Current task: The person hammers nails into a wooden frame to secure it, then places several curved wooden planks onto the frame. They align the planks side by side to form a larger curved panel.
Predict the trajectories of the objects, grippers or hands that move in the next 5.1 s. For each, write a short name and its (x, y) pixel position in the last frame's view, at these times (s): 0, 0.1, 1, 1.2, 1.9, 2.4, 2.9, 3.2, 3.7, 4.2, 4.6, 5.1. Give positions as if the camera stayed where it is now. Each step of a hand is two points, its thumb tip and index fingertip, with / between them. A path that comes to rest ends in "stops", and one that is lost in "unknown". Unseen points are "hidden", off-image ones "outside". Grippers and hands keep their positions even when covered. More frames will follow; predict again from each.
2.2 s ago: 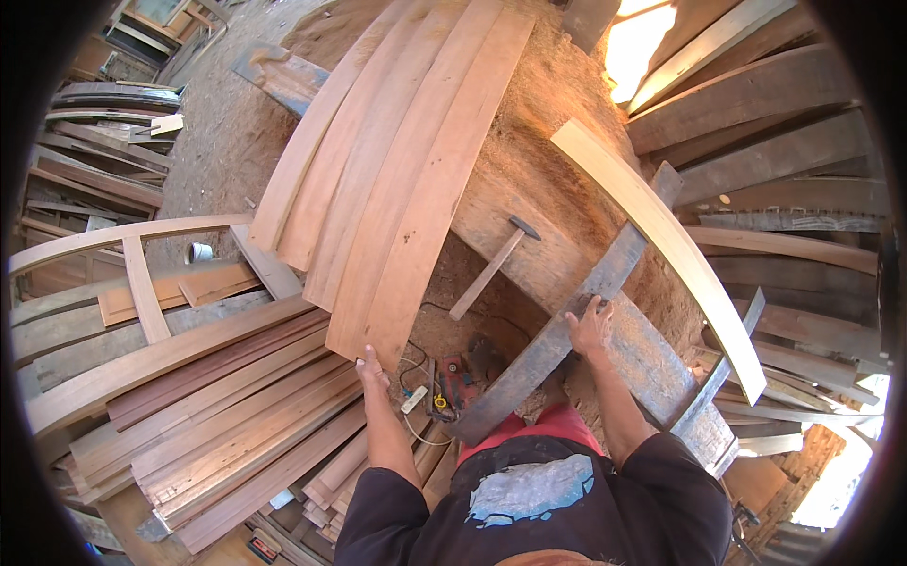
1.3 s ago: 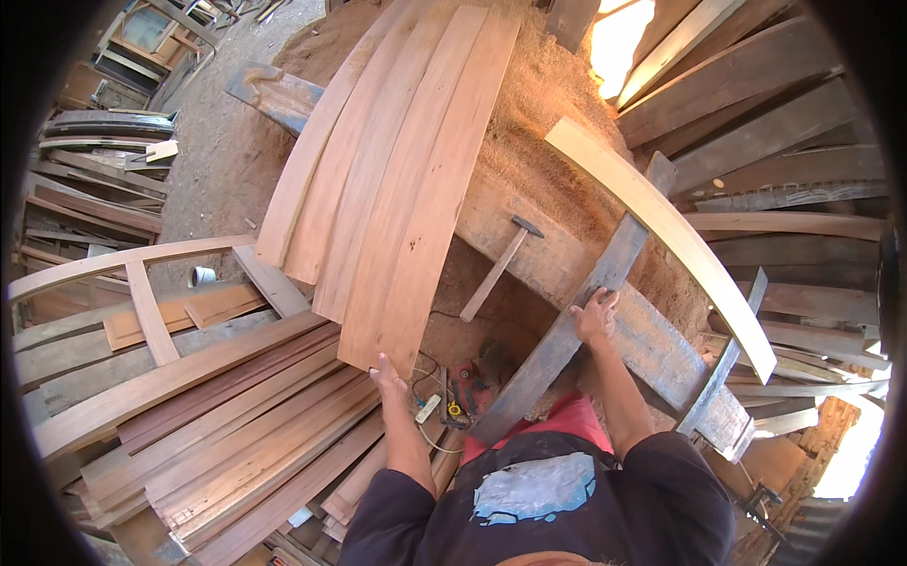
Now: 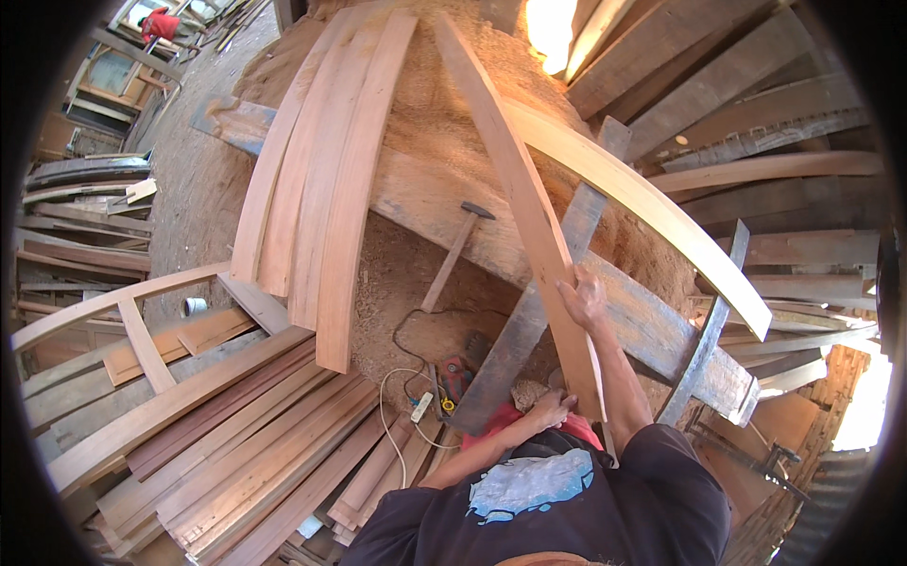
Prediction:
wide pinkish plank with dark knots: (533, 219) (537, 227) (597, 288) (588, 288) (634, 257) (644, 251) (625, 250) (637, 264) (634, 252) (629, 250) (632, 267) (643, 259)
left hand: (576, 397)/(567, 405) (584, 395)/(572, 402) (590, 290)/(583, 285) (583, 286)/(576, 288) (629, 256)/(622, 256) (646, 279)/(653, 238) (628, 263)/(653, 228) (629, 254)/(651, 227) (630, 242)/(631, 200) (512, 147)/(492, 121) (479, 120)/(460, 121) (603, 181)/(591, 146)
right hand: (560, 284)/(569, 277) (573, 305)/(582, 297) (679, 348)/(682, 337) (646, 364)/(633, 367) (676, 319)/(665, 317) (706, 234)/(713, 227) (667, 228)/(676, 206) (659, 227)/(674, 209) (657, 234)/(671, 218) (659, 238)/(673, 221) (658, 240)/(672, 222) (701, 355)/(715, 360)

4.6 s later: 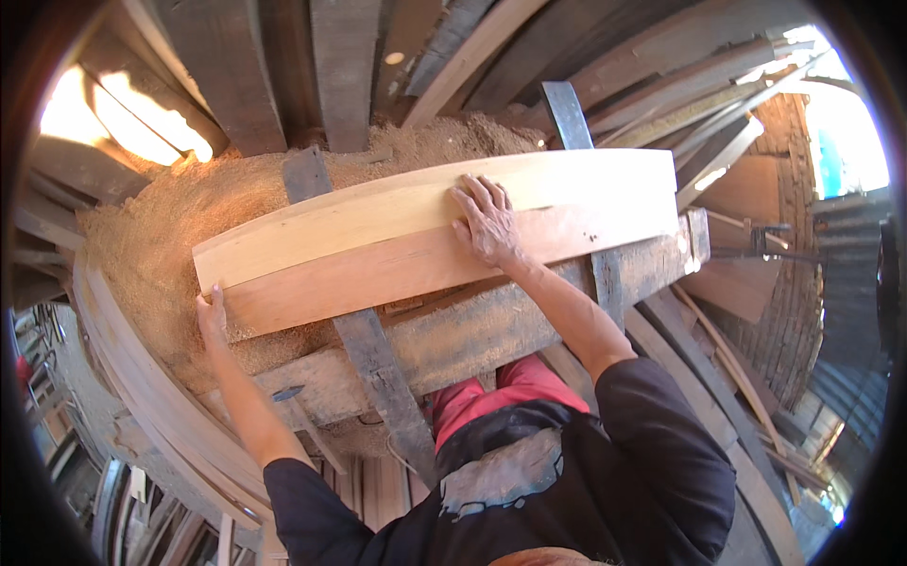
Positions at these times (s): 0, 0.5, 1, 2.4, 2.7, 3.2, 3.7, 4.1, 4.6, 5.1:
wide pinkish plank with dark knots: (461, 256) (453, 239) (458, 231) (446, 229) (417, 227) (432, 218) stops
pinkish plank with small knot: (156, 396) (156, 396) (156, 396) (156, 396) (156, 396) (156, 396) (209, 445) (235, 443) (297, 351) (383, 331)
left hand: (216, 283)/(210, 289) (344, 238)/(298, 220) (476, 242)/(465, 202) (449, 266)/(407, 232) (278, 299)/(233, 302) (270, 442)/(243, 459) (316, 478)/(285, 483) (347, 456)/(310, 448) (428, 369)/(379, 353) (314, 343)/(306, 354)
right hand: (459, 225)/(458, 191) (608, 283)/(629, 271) (617, 323)/(604, 332) (529, 227)/(535, 198) (429, 258)/(422, 217) (440, 251)/(434, 209) (443, 246)/(433, 205) (303, 405)/(294, 364) (343, 353)/(333, 332) (548, 334)/(537, 314)

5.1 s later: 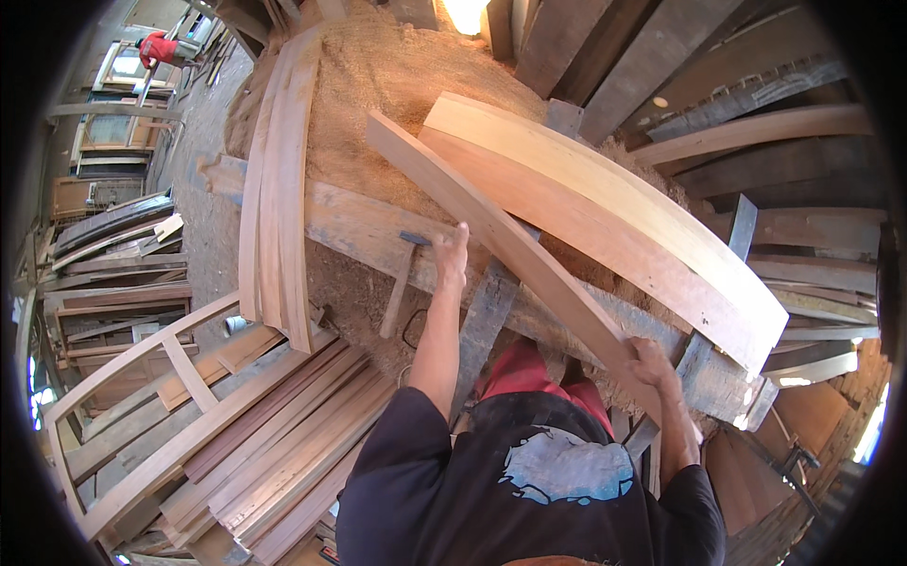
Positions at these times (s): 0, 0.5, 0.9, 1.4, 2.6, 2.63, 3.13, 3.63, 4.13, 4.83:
pinkish plank with small knot: (527, 258) (574, 298) (585, 293) (582, 286) (577, 286) (576, 284) (570, 269) (581, 276) stops
pinkish plank with dark grain streaks: (291, 195) (291, 195) (291, 195) (291, 195) (291, 195) (291, 195) (291, 195) (293, 206) (295, 209) (391, 192)
left hand: (465, 226)/(443, 233) (454, 251)/(446, 263) (452, 231)/(453, 234) (451, 212)/(451, 212) (500, 201)/(466, 172) (486, 193)/(449, 166) (432, 185)/(401, 167) (326, 317)/(295, 306) (312, 322)/(294, 309) (476, 296)/(455, 283)
right hand: (626, 363)/(629, 344) (663, 357)/(670, 348) (653, 344)/(643, 344) (652, 343)/(644, 344) (650, 360)/(654, 366) (657, 355)/(662, 359) (631, 351)/(662, 324) (639, 341)/(647, 330) (614, 315)/(639, 323) (427, 236)/(434, 222)

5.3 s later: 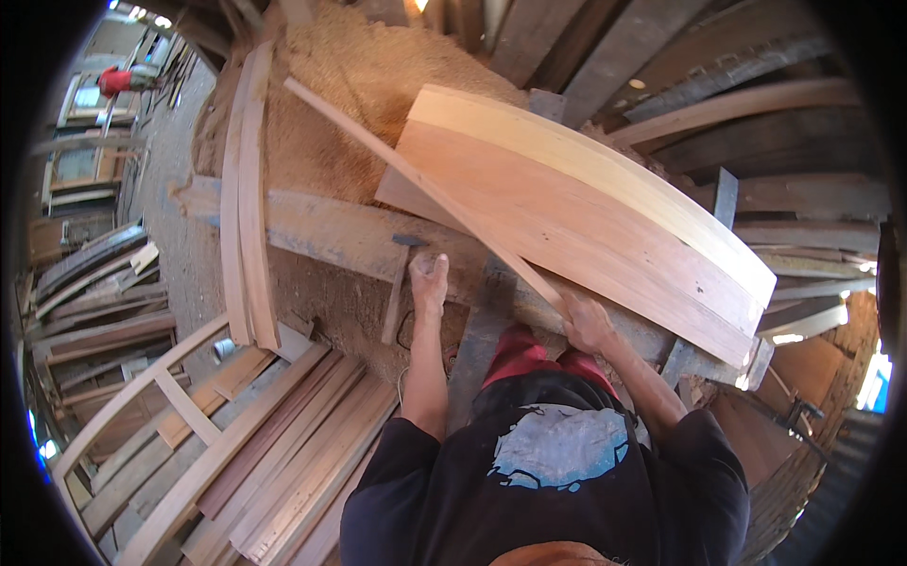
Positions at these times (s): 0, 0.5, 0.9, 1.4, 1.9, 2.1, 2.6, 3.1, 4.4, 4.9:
pinkish plank with dark grain streaks: (439, 195) (600, 295) (625, 335) (594, 322) (575, 307) (576, 308) (591, 312) (619, 325) (521, 279) (517, 274)
left hand: (447, 260)/(416, 251) (517, 263)/(527, 238) (571, 293)/(568, 260) (479, 287)/(480, 297) (485, 282)/(482, 289) (472, 277)/(469, 284) (537, 324)/(552, 276) (519, 314)/(550, 269) (396, 212)/(368, 199) (399, 204)/(393, 201)
right hand: (568, 321)/(566, 301) (668, 354)/(665, 346) (675, 372)/(682, 363) (637, 357)/(623, 356) (646, 354)/(635, 353) (635, 352)/(622, 354) (643, 350)/(627, 339) (632, 346)/(619, 345) (577, 297)/(595, 253) (587, 295)/(599, 254)

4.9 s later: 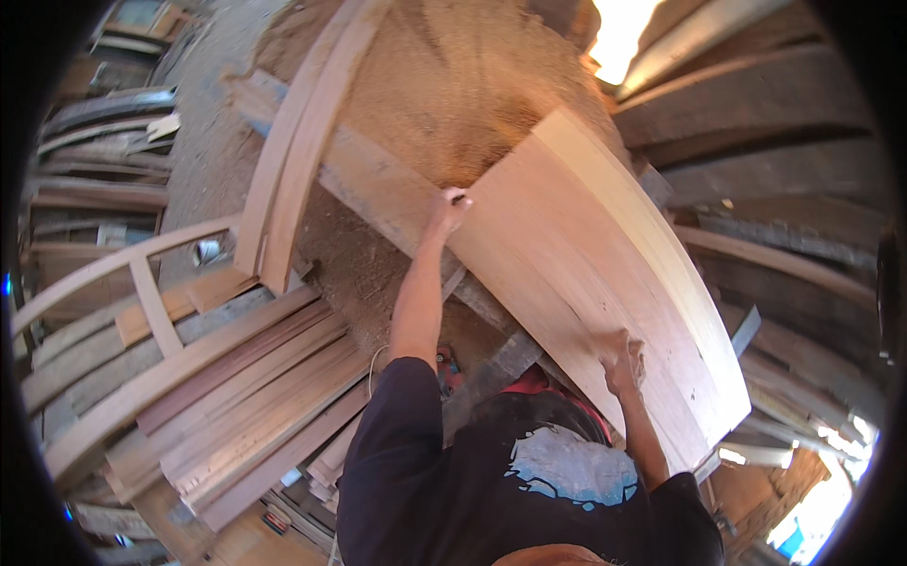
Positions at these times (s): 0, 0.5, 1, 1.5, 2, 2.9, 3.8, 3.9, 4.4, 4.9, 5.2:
pinkish plank with dark grain streaks: (570, 333) (532, 315) stops
smooth salmon-colored plank: (310, 141) (310, 141) (304, 157) (331, 157) (413, 160) (594, 362) (559, 302) (553, 298) (540, 305) (537, 391) (560, 401)
hammer with wooden handle: (453, 282) (453, 282) (453, 282) (453, 282) (453, 282) (453, 282) (454, 289) (432, 305) (400, 238) (406, 222) (406, 222)
left hand: (470, 202)/(463, 195) (405, 205)/(400, 205) (270, 292)/(277, 293) (335, 306)/(344, 295) (492, 309)/(511, 306) (585, 351)/(581, 337) (454, 312)/(442, 310) (437, 329)/(428, 330) (406, 247)/(380, 248) (433, 303)/(415, 300) (419, 290)/(412, 288)
right hand: (603, 361)/(628, 331) (606, 362)/(631, 329) (612, 363)/(636, 332) (559, 309)/(568, 302) (481, 278)/(498, 253) (631, 459)/(633, 445) (558, 346)/(586, 298) (559, 347)/(585, 298) (568, 367)/(588, 318) (553, 417)/(563, 390) (569, 450)/(570, 449)

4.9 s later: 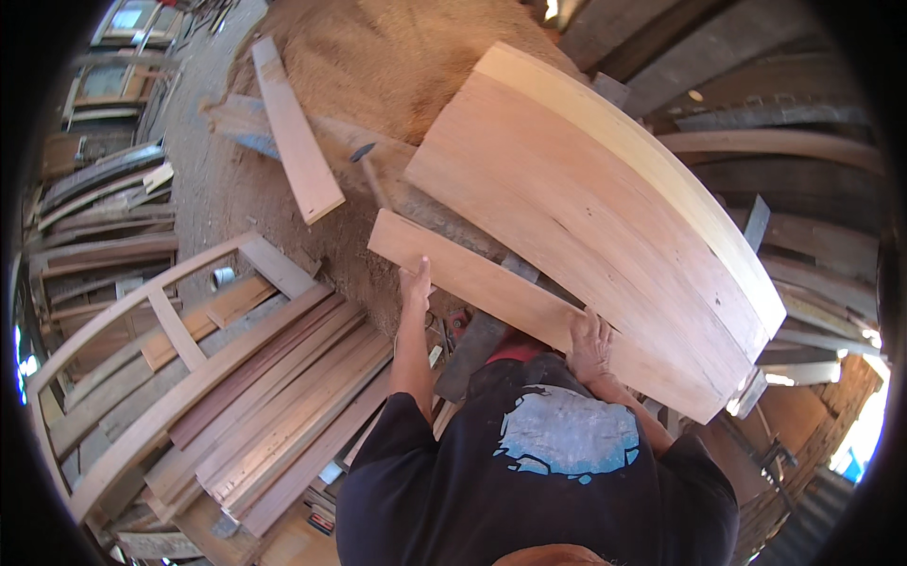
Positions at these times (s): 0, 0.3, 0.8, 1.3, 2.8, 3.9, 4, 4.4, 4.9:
smooth salmon-colored plank: (539, 311) (560, 325) (560, 332) (546, 315) (567, 331) (565, 319) (574, 324) (594, 334) (597, 332)
left hand: (428, 257)/(413, 261) (413, 247)/(409, 250) (411, 230)/(419, 230) (408, 189)/(380, 182) (387, 174)/(379, 171) (483, 225)/(456, 185) (533, 296)/(542, 245) (538, 327)/(579, 287) (532, 321)/(573, 286)
right hand: (572, 348)/(576, 316) (603, 389)/(605, 389) (619, 383)/(611, 382) (627, 384)/(621, 383) (624, 380)/(617, 377) (617, 375)/(614, 375) (628, 375)/(620, 372) (659, 411)/(651, 416) (660, 388)/(658, 386)

